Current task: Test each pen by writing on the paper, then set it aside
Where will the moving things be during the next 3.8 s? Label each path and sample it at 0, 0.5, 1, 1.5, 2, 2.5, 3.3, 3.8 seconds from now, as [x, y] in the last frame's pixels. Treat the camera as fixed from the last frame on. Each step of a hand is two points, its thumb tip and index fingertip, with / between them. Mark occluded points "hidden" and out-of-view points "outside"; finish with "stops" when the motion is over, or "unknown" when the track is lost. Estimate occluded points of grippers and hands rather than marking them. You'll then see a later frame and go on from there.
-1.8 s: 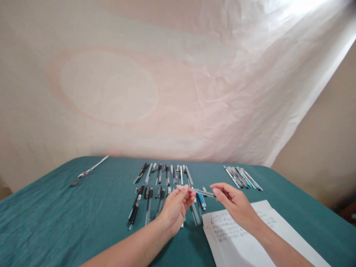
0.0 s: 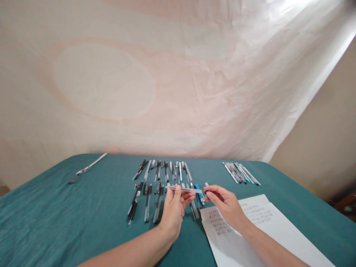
clear pen with black end: [186, 189] [187, 190] [188, 190] [190, 190] [191, 192] [192, 194] stops
left hand: [181, 185]/[182, 189] [182, 187]/[183, 190] [185, 187]/[185, 189] [186, 186]/[187, 189] [187, 187]/[188, 190] [187, 189]/[188, 193] stops
right hand: [209, 193]/[205, 191] [208, 195]/[205, 192] [208, 196]/[205, 195] [212, 194]/[208, 199] [211, 197]/[211, 209] [212, 198]/[211, 209] [212, 201]/[213, 215] [210, 202]/[212, 218]

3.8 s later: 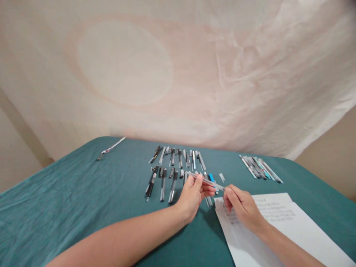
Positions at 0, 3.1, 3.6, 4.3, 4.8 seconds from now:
clear pen with black end: [207, 182] [335, 218] [335, 218] [322, 210] [231, 179]
right hand: [226, 190]/[227, 205] [306, 211]/[308, 219] [307, 211]/[310, 219] [293, 196]/[284, 196] [224, 179]/[220, 170]

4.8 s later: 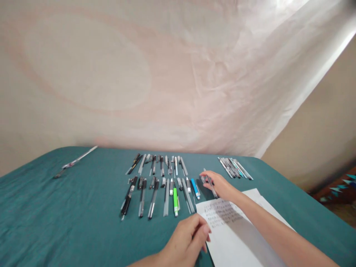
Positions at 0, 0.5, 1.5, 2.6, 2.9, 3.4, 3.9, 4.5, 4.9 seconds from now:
clear pen with black end: [211, 184] [215, 222] [217, 239] [214, 238] [202, 217] [190, 195] [223, 168] stops
translucent pen cap: [203, 179] [194, 204] [192, 207] [193, 203] [184, 196] [170, 183] [217, 160] stops
left hand: [210, 227]/[210, 239] [196, 207]/[198, 203] [191, 201]/[189, 200] [195, 204]/[193, 197] [181, 189]/[177, 185] [172, 183]/[167, 177] [180, 202]/[187, 200] stops
right hand: [205, 185]/[201, 176] [200, 216]/[194, 203] [201, 225]/[199, 226] [198, 219]/[194, 223] [198, 223]/[190, 211] [202, 199]/[200, 202] [228, 172]/[229, 175] [207, 179]/[210, 179] [195, 189]/[195, 180]

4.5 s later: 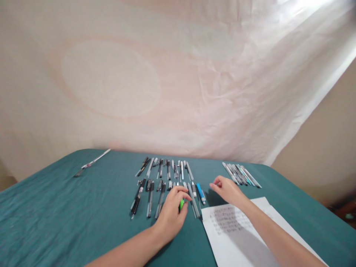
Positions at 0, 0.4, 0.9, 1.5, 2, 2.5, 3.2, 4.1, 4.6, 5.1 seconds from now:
blue pen barrel: [201, 193] [200, 190] [195, 186] [186, 197] [187, 194] [193, 201] [192, 200] [188, 197] [189, 197] [194, 203]
thin ink refill: hidden hidden hidden [198, 190] [205, 187] [204, 175] [196, 183] [185, 181] [189, 181] [196, 185]
left hand: [185, 203]/[192, 203] [185, 204]/[192, 203] [190, 200]/[192, 197] [185, 195]/[189, 191] [189, 197]/[193, 194] [194, 204]/[194, 208] [193, 203]/[194, 207] [189, 200]/[192, 195] [189, 201]/[188, 188] [193, 207]/[194, 194]
right hand: [213, 185]/[216, 185] [202, 194]/[202, 185] [197, 192]/[196, 190] [201, 195]/[203, 196] [209, 191]/[211, 196] [201, 181]/[200, 183] [200, 185]/[198, 189] [199, 191]/[193, 181] [200, 191]/[198, 189] [206, 183]/[202, 182]

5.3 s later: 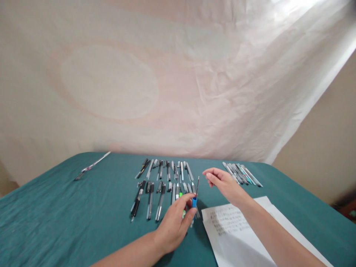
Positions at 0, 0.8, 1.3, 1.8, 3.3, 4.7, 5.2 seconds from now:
grey pen grip with white tip: [194, 190] [194, 190] [194, 190] [194, 190] [195, 189] [203, 177] [198, 184]
right hand: [208, 175]/[203, 175] [204, 177]/[201, 180] [210, 173]/[207, 174] [206, 177]/[203, 178] [202, 190]/[196, 191] [203, 181]/[199, 178] [198, 192]/[197, 190]

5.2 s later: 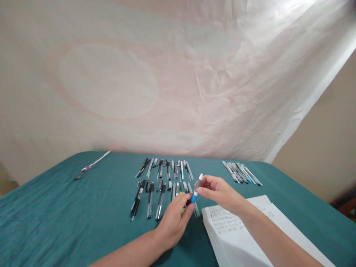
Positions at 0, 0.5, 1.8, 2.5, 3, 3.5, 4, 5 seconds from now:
grey pen grip with white tip: [198, 183] [199, 185] [202, 192] [202, 191] [202, 189] [202, 191] [201, 193] [196, 183]
left hand: [193, 205]/[197, 202] [193, 204]/[196, 201] [196, 208]/[199, 206] [195, 207]/[199, 203] [194, 207]/[198, 204] [194, 208]/[198, 204] [194, 209]/[196, 204] [193, 206]/[191, 196]
right hand: [198, 191]/[197, 189] [196, 192]/[200, 190] [203, 183]/[207, 190] [205, 183]/[204, 183] [206, 187]/[201, 182] [204, 186]/[204, 189] [201, 188]/[201, 193] [198, 197]/[188, 190]

